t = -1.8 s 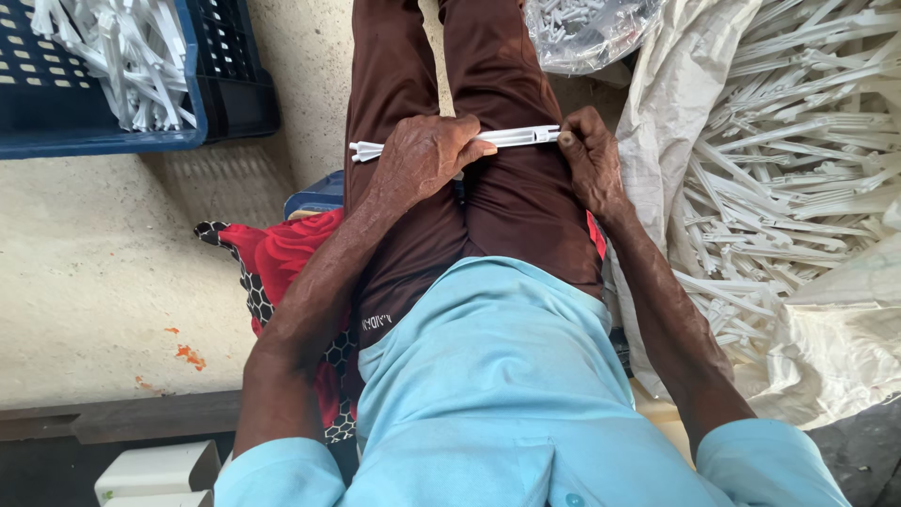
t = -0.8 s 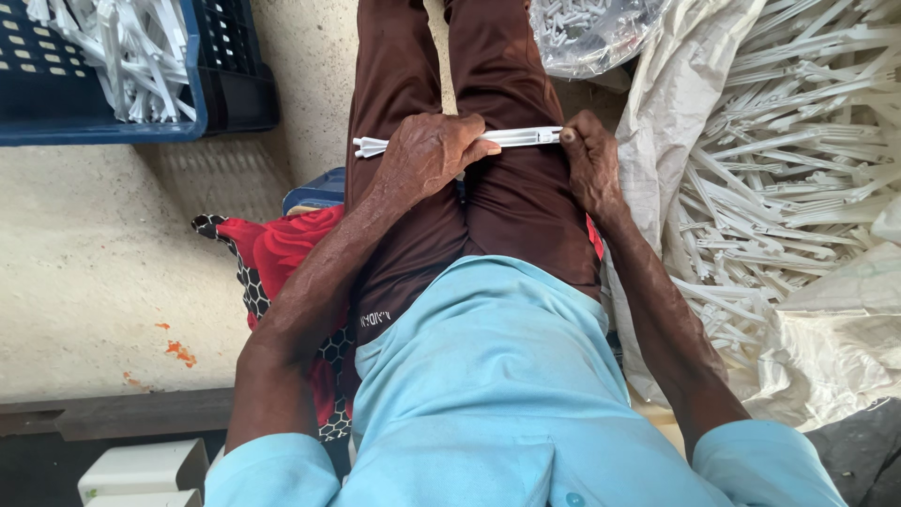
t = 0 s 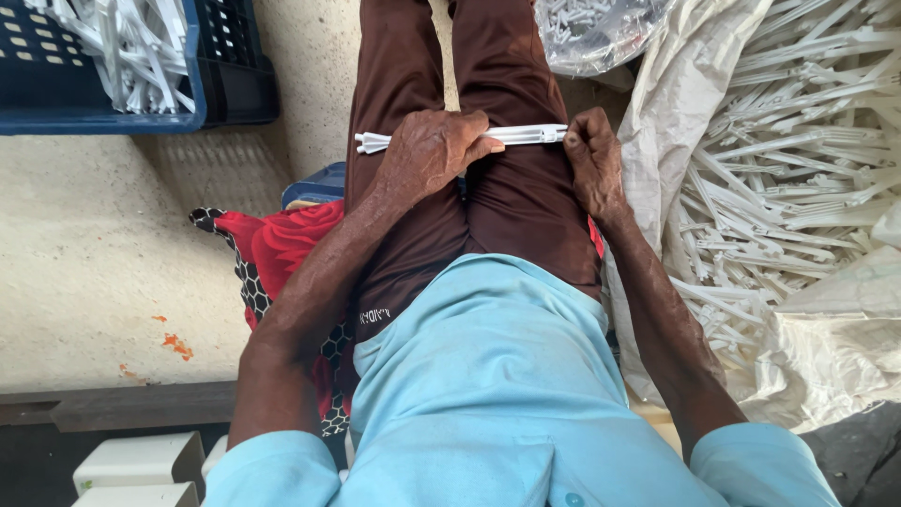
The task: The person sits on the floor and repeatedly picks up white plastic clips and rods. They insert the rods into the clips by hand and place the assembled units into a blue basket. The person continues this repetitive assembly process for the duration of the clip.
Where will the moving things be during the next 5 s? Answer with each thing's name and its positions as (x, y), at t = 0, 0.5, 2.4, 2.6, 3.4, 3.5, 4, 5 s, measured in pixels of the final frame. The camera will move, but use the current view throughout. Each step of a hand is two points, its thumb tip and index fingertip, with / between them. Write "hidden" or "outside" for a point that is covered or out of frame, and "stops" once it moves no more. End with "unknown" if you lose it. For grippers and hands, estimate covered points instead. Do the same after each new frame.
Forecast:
bunch of long white plastic clips: hidden hidden hidden hidden hidden hidden (768, 161) (363, 134)
right hand: (572, 132)/(574, 141) (568, 130)/(572, 143) (772, 211)/(760, 216) (735, 210)/(739, 205) (682, 189)/(683, 183) (689, 186)/(689, 182) (766, 144)/(782, 138) (578, 49)/(539, 49)

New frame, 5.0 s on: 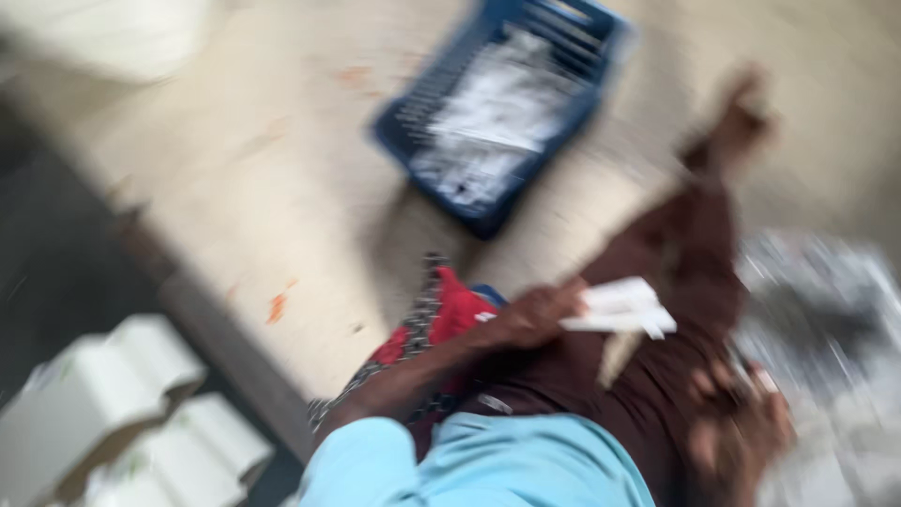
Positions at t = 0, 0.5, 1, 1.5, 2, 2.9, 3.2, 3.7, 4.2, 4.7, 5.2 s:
bunch of long white plastic clips: (580, 308) (591, 357) (618, 364) (631, 388) (623, 405) (622, 400) (624, 400) (625, 404) (623, 400) stops
small white plastic rods: hidden hidden hidden (764, 428) (703, 466) (688, 456) (689, 464) (691, 466) (694, 468) (696, 471) (688, 470)
left hand: (566, 323)/(590, 304) (604, 367)/(605, 356) (642, 371)/(635, 360) (658, 402)/(675, 388) (654, 424)/(635, 400) (652, 425)/(627, 401) (650, 428)/(628, 400) (652, 435)/(630, 406) (651, 430)/(627, 405) stops

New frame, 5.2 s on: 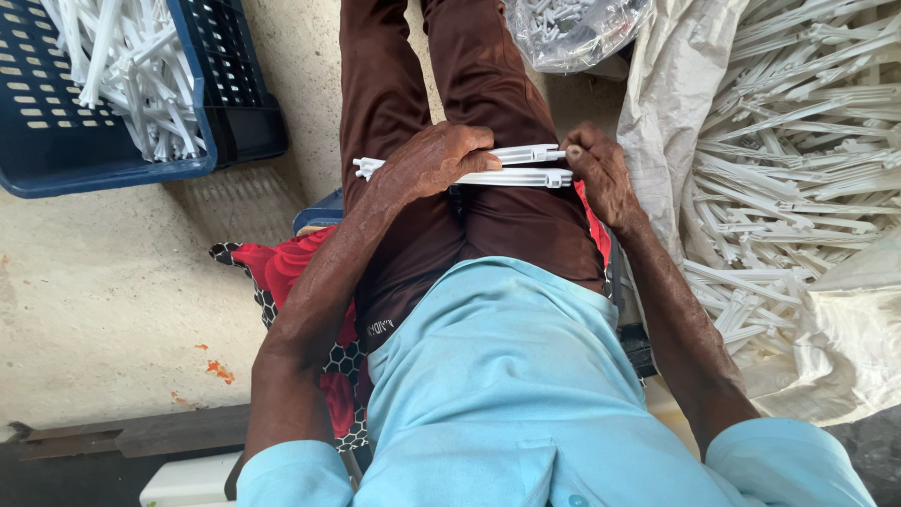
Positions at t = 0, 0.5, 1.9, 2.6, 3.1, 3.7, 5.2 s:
right hand: (569, 148)/(567, 157) (564, 150)/(567, 157) (556, 145)/(565, 168) (558, 157)/(568, 162) (556, 147)/(566, 162) (551, 135)/(558, 157) (553, 130)/(563, 162)

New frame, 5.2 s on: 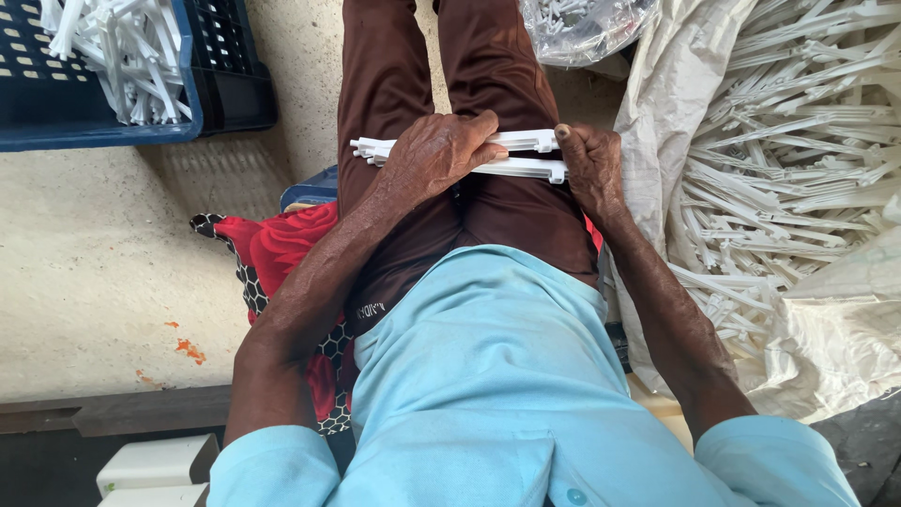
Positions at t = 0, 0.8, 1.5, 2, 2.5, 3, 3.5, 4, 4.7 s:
bunch of long white plastic clips: (458, 154) (454, 151) (458, 146) (276, 62) outside outside (397, 41) (389, 44) (448, 76)
small white plastic rods: hidden hidden hidden hidden hidden hidden hidden outside (625, 39)
left hand: (506, 155)/(475, 147) (505, 153)/(474, 145) (507, 149)/(476, 137) (284, 49)/(261, 50) outside outside (394, 32)/(391, 39) (390, 36)/(388, 48) (467, 77)/(459, 73)
right hand: (560, 124)/(565, 158) (553, 120)/(558, 155) (557, 117)/(565, 153) (648, 115)/(627, 140) (660, 113)/(641, 142) outside outside outside (633, 40)/(635, 35)

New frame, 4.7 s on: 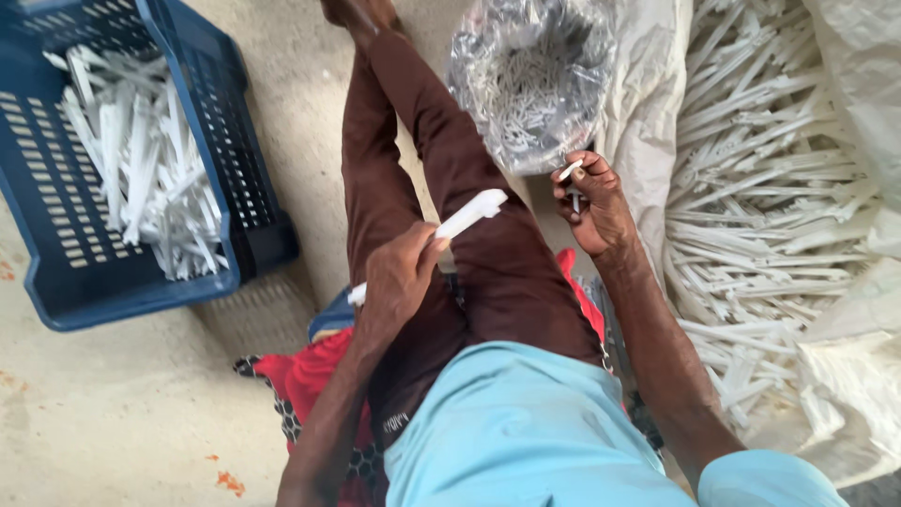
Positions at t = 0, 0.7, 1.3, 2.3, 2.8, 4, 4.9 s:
bunch of long white plastic clips: (429, 245) (445, 262) (445, 264) stops
small white plastic rods: (572, 172) (531, 235) (528, 236) hidden hidden (532, 235) hidden
left hand: (445, 243)/(438, 239) (471, 257)/(451, 262) (473, 259)/(447, 261) stops
right hand: (578, 172)/(579, 167) (541, 234)/(542, 226) (536, 231)/(538, 231) (528, 224)/(540, 245) (530, 226)/(541, 247) (543, 226)/(538, 240) (528, 225)/(536, 247)

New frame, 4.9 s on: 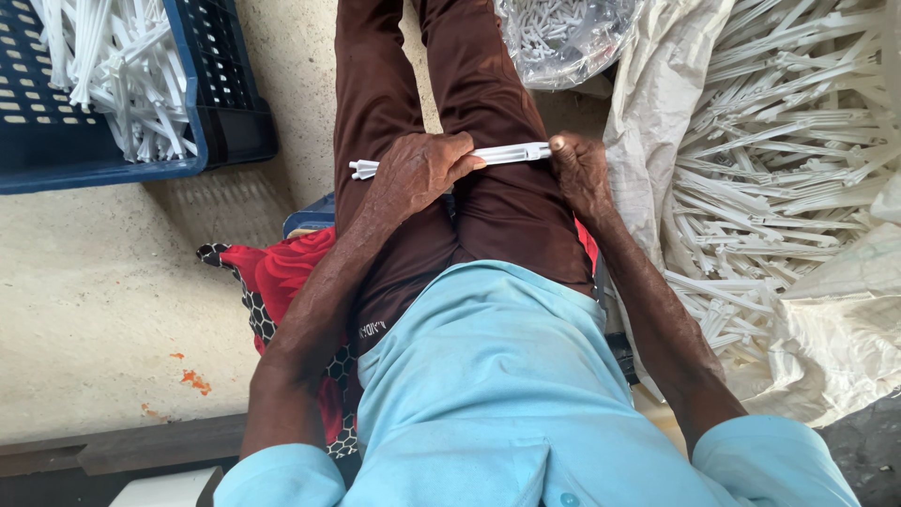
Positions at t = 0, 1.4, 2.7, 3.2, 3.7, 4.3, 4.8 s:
right hand: (552, 137)/(553, 166) (550, 136)/(550, 163) (544, 139)/(558, 161) (546, 147)/(554, 155) (544, 150)/(558, 145) (539, 130)/(558, 164) (543, 142)/(554, 156)

